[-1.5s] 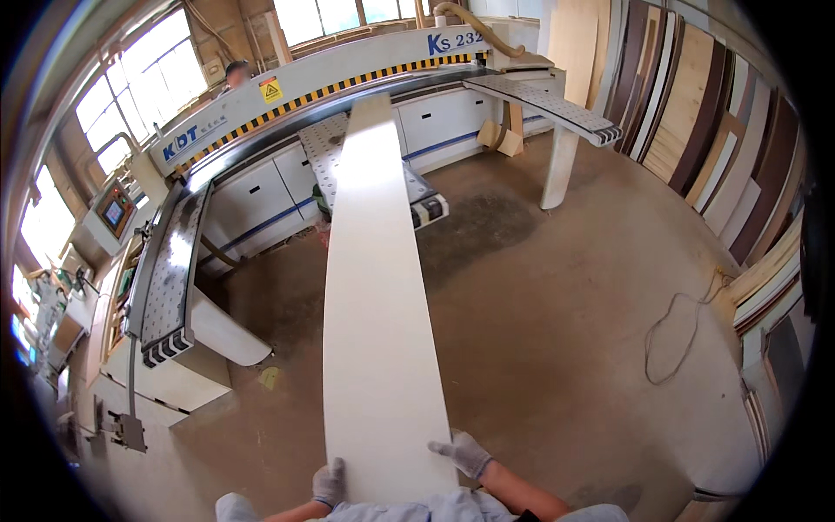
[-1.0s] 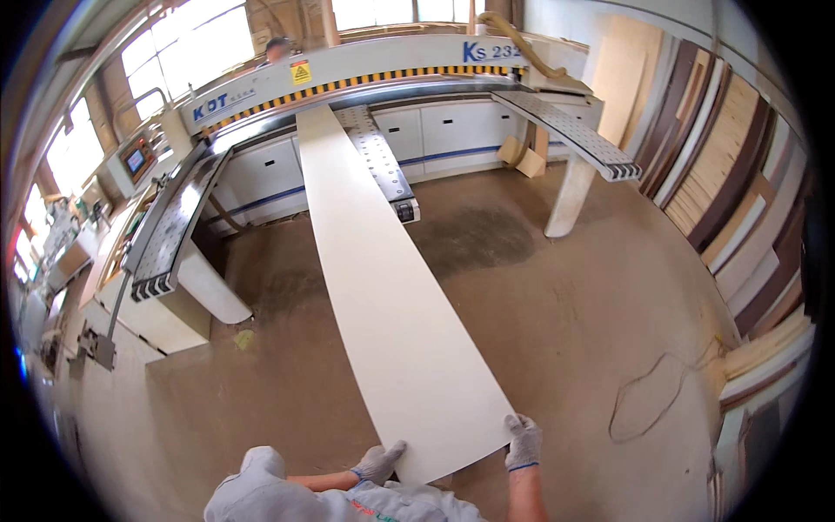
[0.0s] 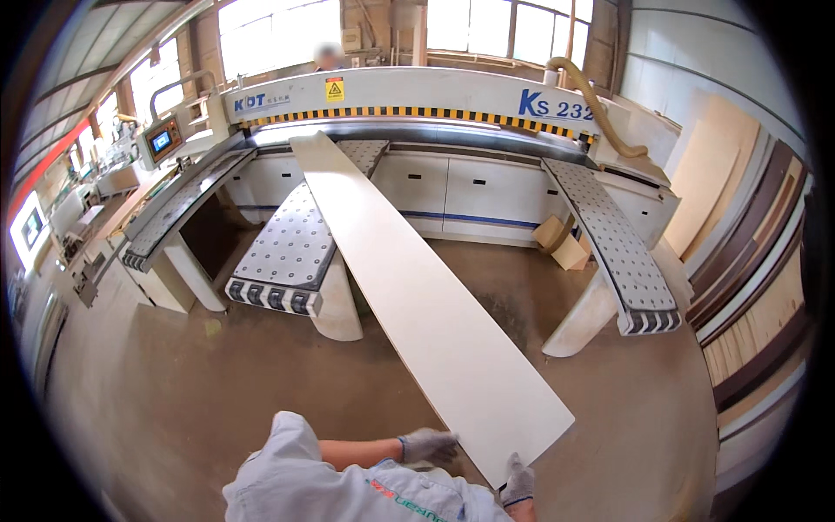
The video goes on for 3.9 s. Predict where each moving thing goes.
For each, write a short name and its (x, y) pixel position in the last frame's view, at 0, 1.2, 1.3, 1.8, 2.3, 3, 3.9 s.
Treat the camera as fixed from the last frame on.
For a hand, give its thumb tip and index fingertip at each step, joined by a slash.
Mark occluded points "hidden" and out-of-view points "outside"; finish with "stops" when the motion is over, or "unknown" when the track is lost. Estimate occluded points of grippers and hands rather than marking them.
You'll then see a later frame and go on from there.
long white laminated board: (411, 287) (452, 168) (443, 159) (424, 149) (419, 139) (420, 148) (410, 139)
left hand: (457, 434)/(458, 447) (484, 188)/(483, 193) (477, 174)/(475, 177) (438, 158)/(433, 161) (392, 140)/(378, 141) (388, 134)/(378, 135) (383, 131)/(374, 132)
right hand: (514, 452)/(513, 446) (561, 211)/(560, 213) (551, 191)/(551, 194) (523, 161)/(532, 163) (527, 159)/(538, 162) (548, 172)/(547, 168) (525, 154)/(527, 153)

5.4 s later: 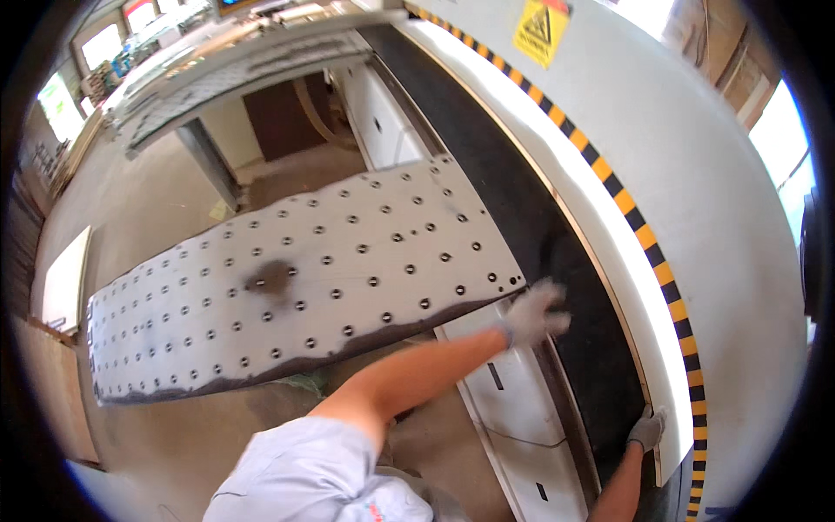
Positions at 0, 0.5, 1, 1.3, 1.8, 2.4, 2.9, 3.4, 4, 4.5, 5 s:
long white laminated board: (594, 209) (597, 175) (597, 175) (597, 175) (597, 175) (597, 175) (597, 175) (597, 175) (597, 175) (554, 166) (522, 128)
right hand: (652, 407)/(663, 411) (305, 420)/(326, 392) (143, 474)/(146, 455) (111, 431)/(111, 415) (100, 304)/(104, 281) (113, 249)/(125, 254) (161, 189)/(178, 189) (246, 254)/(249, 261) (389, 112)/(398, 119) (465, 85)/(484, 106) (472, 82)/(488, 99)

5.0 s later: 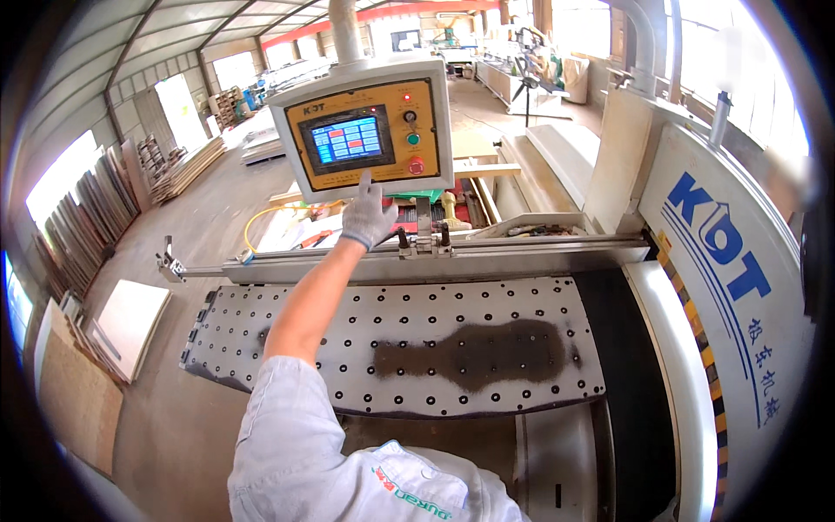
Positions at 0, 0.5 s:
left hand: (394, 207)/(378, 189) (384, 179)/(366, 165)

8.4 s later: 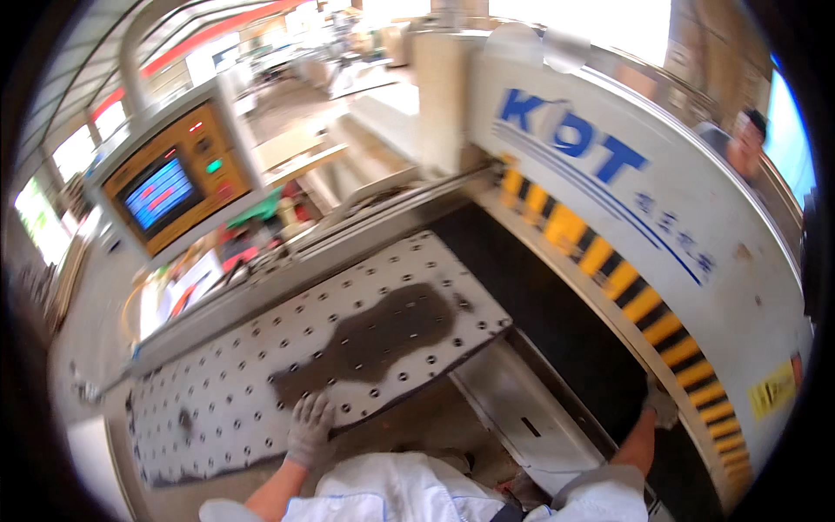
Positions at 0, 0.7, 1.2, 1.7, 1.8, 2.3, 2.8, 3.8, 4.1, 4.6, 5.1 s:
long white laminated board: (665, 378) (657, 379) (658, 382) (642, 356) (637, 353) (623, 357) (641, 382) outside outside (401, 518) (410, 521)
left hand: (337, 438)/(332, 408) (340, 431)/(327, 398) (385, 361)/(369, 326) (498, 269)/(493, 244) (508, 252)/(502, 230) (521, 209)/(506, 194) (526, 228)/(500, 209) (303, 449)/(299, 414) (213, 306)/(195, 273) (188, 233)/(178, 208) (255, 520)/(267, 508)
right hand: (653, 374)/(673, 402) (646, 377)/(677, 408) (644, 383)/(673, 404) (644, 393)/(668, 404) (638, 400)/(659, 410) (616, 422)/(637, 426) (615, 405)/(649, 415) outside outside outside outside

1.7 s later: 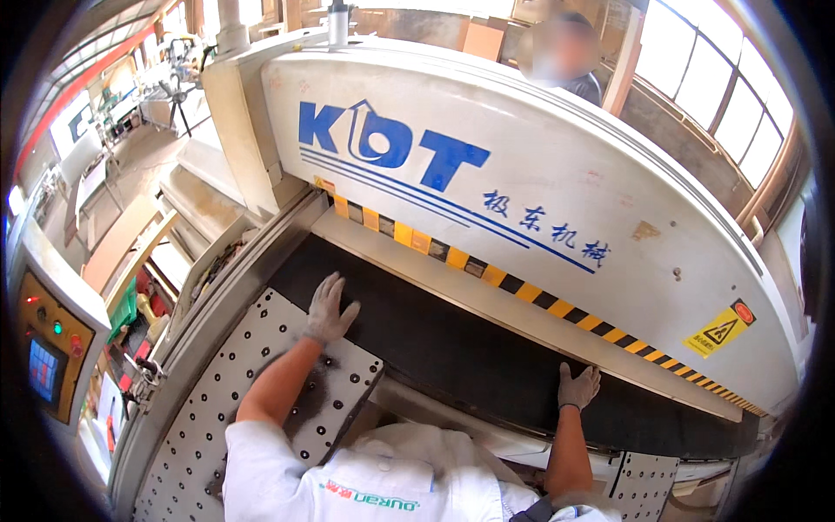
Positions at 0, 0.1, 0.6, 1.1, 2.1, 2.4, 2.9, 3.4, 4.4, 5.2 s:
long white laminated board: (548, 329) (542, 327) (529, 331) (557, 352) outside outside outside outside outside hidden
left hand: (355, 306)/(341, 280) (360, 281)/(347, 259) (369, 218)/(348, 205) (374, 243)/(342, 230) outside/(247, 510) (128, 453)/(99, 430) (75, 395)/(57, 371) outside unknown
right hand: (564, 365)/(595, 364) (559, 374)/(587, 373) (544, 404)/(569, 400) (535, 395)/(577, 391) outside outside outside outside outside unknown

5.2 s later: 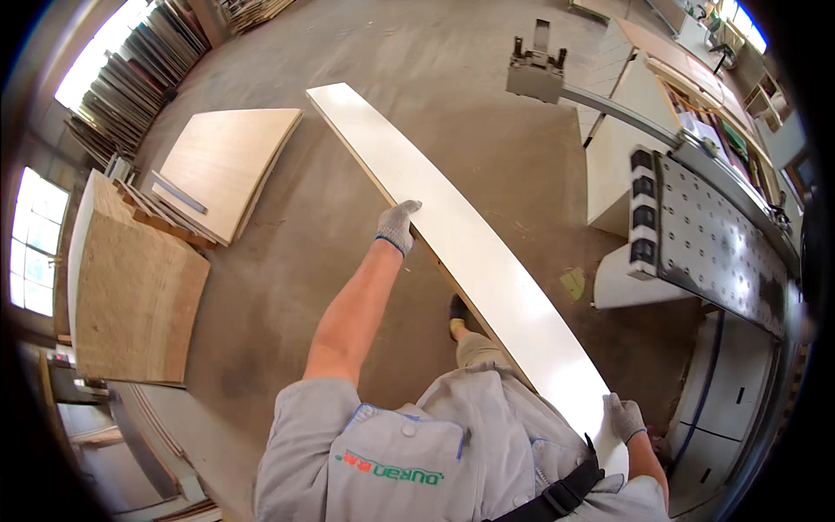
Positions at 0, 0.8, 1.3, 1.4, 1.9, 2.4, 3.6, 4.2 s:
long white laminated board: (502, 287) (360, 160) (336, 109) (337, 95) (331, 49) (321, 19) (277, 17) (260, 22)
left hand: (418, 203)/(416, 201) (321, 132)/(323, 136) (306, 83)/(307, 85) (305, 71)/(307, 74) (301, 37)/(304, 38) (298, 8)/(299, 9) (259, 11)/(260, 12) (243, 17)/(244, 19)
right hand: (612, 398)/(609, 416) (425, 178)/(444, 202) (370, 108)/(381, 118) (371, 95)/(378, 112) (352, 37)/(359, 45) (325, 6)/(337, 8) (290, 0)/outside (270, 7)/(275, 6)

